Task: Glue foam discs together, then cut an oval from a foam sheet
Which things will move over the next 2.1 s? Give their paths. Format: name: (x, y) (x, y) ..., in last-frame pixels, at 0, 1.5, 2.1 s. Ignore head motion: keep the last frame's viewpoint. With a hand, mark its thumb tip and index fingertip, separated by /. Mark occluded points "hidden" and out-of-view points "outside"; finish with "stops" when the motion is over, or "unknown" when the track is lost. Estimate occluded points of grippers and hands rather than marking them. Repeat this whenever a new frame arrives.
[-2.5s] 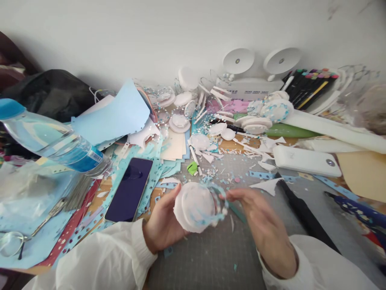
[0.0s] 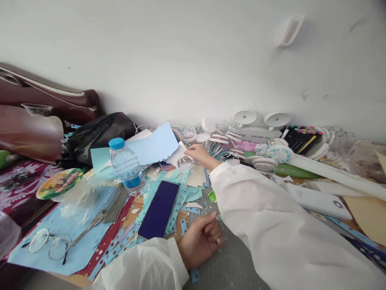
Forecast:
white foam sheet with cutouts: (141, 135) (144, 137) (156, 90)
right hand: (183, 152)/(186, 149) (164, 151)/(168, 147) (188, 119)/(188, 119)

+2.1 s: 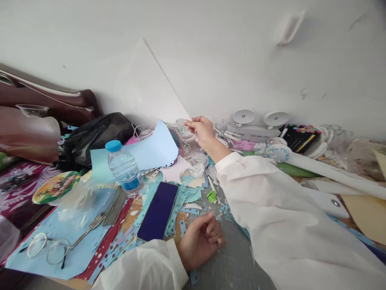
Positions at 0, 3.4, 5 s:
white foam sheet with cutouts: (154, 90) (225, 276) (225, 276)
left hand: (213, 214)/(207, 232) outside/(225, 273) (4, 254)/(23, 220)

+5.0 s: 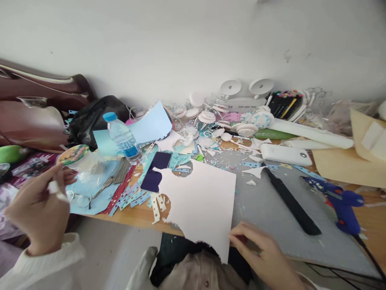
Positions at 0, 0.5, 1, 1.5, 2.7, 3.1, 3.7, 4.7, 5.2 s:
white foam sheet with cutouts: (200, 203) (199, 199) (196, 228) (200, 234) (219, 209) (218, 210) (209, 215) (229, 194) (264, 204)
slim teal craft knife: hidden hidden hidden (222, 177) (276, 192) (275, 192) (246, 162) stops
white marker pen: hidden hidden hidden hidden (203, 148) (203, 148) hidden (153, 126) (186, 184)
left hand: (48, 179)/(54, 160) (106, 173)/(107, 154) (137, 218)/(164, 207) (145, 240)/(168, 226) (187, 199)/(200, 190) (186, 185)/(194, 183) (207, 151)/(201, 152) (156, 134)/(157, 141) (191, 184)/(192, 188)
right hand: (231, 236)/(233, 248) (235, 248)/(214, 234) outside/(246, 267) (234, 184)/(231, 184) (269, 190)/(266, 191) (266, 186)/(262, 185) (232, 222)/(223, 199) (278, 233)/(249, 206) (338, 280)/(299, 236)

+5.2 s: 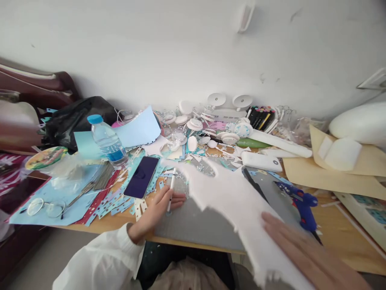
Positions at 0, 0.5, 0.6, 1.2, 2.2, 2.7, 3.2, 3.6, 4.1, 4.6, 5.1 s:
white foam sheet with cutouts: (241, 208) (203, 239) (199, 234) (202, 231) (206, 227) stops
white marker pen: (171, 190) (155, 171) (150, 165) (146, 172) (230, 228) (250, 238) (297, 197) (225, 183) (222, 181) (225, 182) (227, 185)
left hand: (176, 190)/(177, 194) (158, 169)/(161, 174) (154, 168)/(158, 174) (147, 178)/(151, 184) (213, 238)/(213, 231) (219, 246)/(198, 251) (194, 236)/(178, 244) (232, 264)/(222, 238) (225, 239)/(224, 225) (226, 236)/(224, 230) (226, 242)/(222, 236)
right hand: (297, 272)/(267, 234) (231, 274)/(214, 258) (226, 269)/(210, 253) (225, 263)/(209, 245) (213, 213)/(205, 217) (232, 222)/(232, 234) (279, 176)/(266, 180) (210, 176)/(206, 177) (213, 173)/(205, 173) (208, 174)/(220, 183) (212, 176)/(222, 185)

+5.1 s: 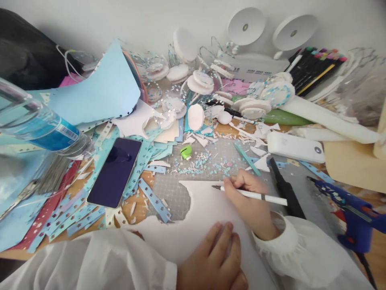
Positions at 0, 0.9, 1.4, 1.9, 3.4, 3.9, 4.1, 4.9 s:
white marker pen: (250, 194) (241, 201) (238, 202) (236, 203) (250, 196) (254, 189) (255, 188) (257, 182)
left hand: (240, 272)/(233, 260) (242, 277)/(238, 259) (244, 278)/(237, 264) (246, 276)/(236, 270) stops
right hand: (225, 177)/(242, 194) (215, 183)/(231, 198) (211, 186)/(228, 199) (210, 191)/(227, 202) (232, 201)/(242, 200) (237, 193)/(248, 194) (238, 190)/(249, 192) (238, 180)/(251, 186)

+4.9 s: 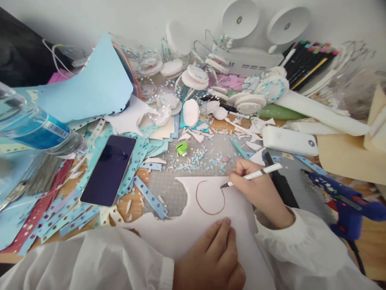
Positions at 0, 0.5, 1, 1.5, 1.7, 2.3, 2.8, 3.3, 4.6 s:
white marker pen: (252, 176) (251, 176) (243, 180) (266, 182) (365, 271) hidden outside hidden hidden
large black utility knife: (283, 188) (283, 188) (283, 188) (283, 188) (283, 188) (283, 188) (283, 188) (282, 193) outside
left hand: (237, 267)/(231, 262) (239, 266)/(231, 262) (238, 267)/(230, 261) (232, 265)/(233, 254) (223, 251)/(220, 253) outside outside (153, 143)/(148, 149) outside
right hand: (233, 175)/(246, 180) (231, 170)/(244, 180) (218, 169)/(233, 183) (255, 167)/(250, 177) (340, 217)/(317, 253) unknown

